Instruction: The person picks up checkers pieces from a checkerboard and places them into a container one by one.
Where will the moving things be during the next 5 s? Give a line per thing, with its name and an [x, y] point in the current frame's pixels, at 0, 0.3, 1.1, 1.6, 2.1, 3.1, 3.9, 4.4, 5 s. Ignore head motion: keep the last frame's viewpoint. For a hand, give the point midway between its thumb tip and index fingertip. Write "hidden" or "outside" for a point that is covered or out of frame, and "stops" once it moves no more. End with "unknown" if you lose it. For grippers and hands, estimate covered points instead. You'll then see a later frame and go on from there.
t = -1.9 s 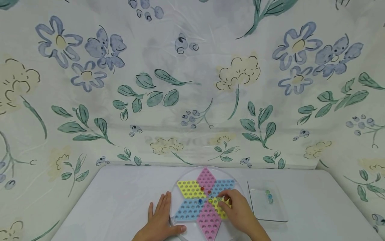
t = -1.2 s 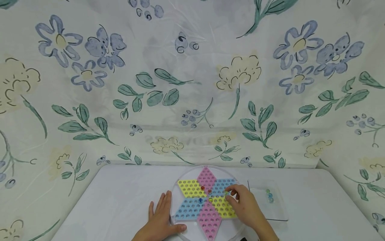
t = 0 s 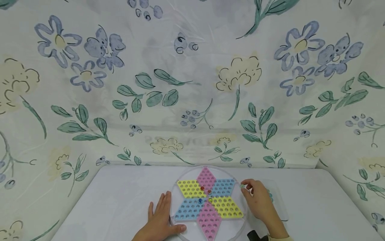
green glass marble: [242, 186] [246, 185] [250, 186] hidden hidden hidden [262, 217] stops
right hand: [231, 185] [235, 184] [240, 184] [241, 185] [236, 184] [219, 189] [202, 193] [200, 195] [199, 198]

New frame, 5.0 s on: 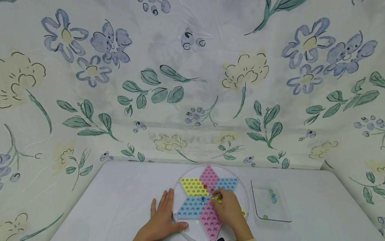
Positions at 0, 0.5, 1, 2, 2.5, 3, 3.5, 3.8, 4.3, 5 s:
yellow glass marble: [214, 198] [213, 198] [214, 198] [226, 193] [233, 192] [242, 190] [253, 188] [255, 190] [257, 192] [267, 207]
right hand: [202, 196] [202, 197] [203, 195] [214, 191] [223, 189] [232, 189] [242, 186] [244, 187] [246, 190] [242, 189]

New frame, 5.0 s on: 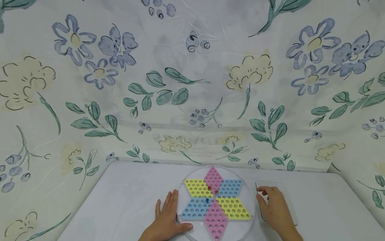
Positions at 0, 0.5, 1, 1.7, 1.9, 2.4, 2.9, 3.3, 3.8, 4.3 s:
yellow glass marble: [272, 209] [281, 221] stops
right hand: [246, 191] [233, 190] [222, 190] [209, 190] [206, 190] [200, 191] [196, 196] stops

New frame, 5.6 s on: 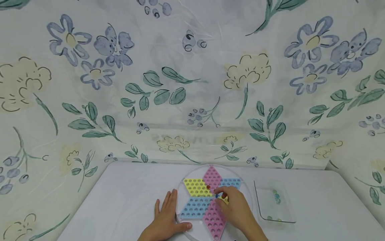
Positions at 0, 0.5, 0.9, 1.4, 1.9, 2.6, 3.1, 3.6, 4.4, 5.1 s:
blue glass marble: [217, 195] [225, 194] [233, 192] [244, 192] [253, 194] [259, 196] [260, 196] [267, 200] [279, 206] [279, 206]
right hand: [205, 195] [212, 194] [220, 191] [232, 192] [241, 193] [247, 194] [247, 194] [245, 193] [228, 188] [218, 185]

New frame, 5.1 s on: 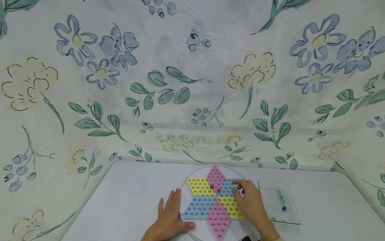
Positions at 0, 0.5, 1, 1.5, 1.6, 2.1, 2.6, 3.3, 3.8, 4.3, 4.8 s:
red glass marble: [219, 190] [219, 190] [219, 190] [219, 190] [219, 190] [219, 189] [219, 189] [219, 189] [221, 188] [224, 189] [228, 191]
right hand: [221, 185] [215, 183] [211, 183] [207, 185] [207, 186] [207, 187] [208, 189] [207, 189] [209, 188] [212, 188] [216, 190]

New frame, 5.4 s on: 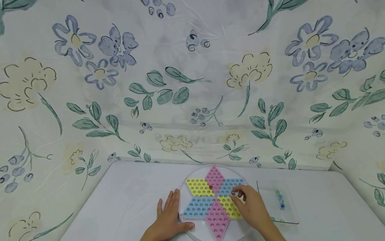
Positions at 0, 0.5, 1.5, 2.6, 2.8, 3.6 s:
red glass marble: [233, 193] [242, 195] [258, 198] [263, 198] [265, 198] [275, 194]
right hand: [221, 194] [230, 195] [246, 197] [250, 198] [250, 198] [230, 191]

